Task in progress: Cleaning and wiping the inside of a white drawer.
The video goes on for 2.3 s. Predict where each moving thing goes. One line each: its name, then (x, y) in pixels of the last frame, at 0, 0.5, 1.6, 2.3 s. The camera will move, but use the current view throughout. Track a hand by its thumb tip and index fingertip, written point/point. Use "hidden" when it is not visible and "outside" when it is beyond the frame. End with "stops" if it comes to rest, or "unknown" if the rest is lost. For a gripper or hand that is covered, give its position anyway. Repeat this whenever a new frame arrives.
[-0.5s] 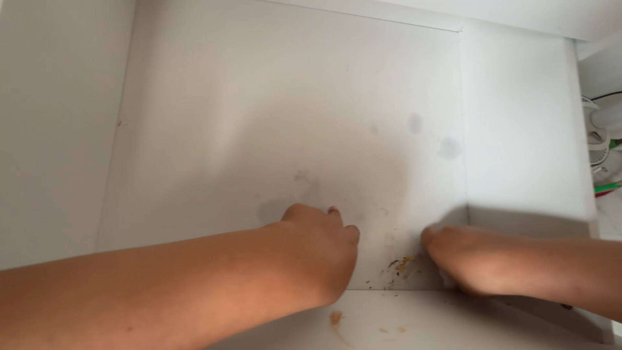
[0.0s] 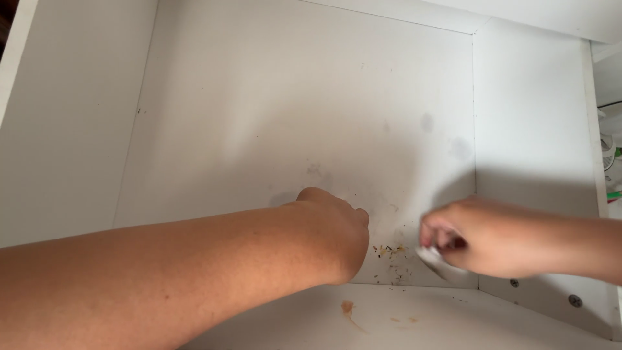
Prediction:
crumpled white wipe: (439, 262) (412, 217) (384, 254) (361, 277)
left hand: (312, 261)/(333, 253) (304, 261)/(338, 214) (279, 266)/(319, 229) (267, 259)/(311, 224)
right hand: (439, 266)/(435, 260) (410, 219)/(398, 213) (394, 256)/(388, 245) (392, 280)/(364, 279)

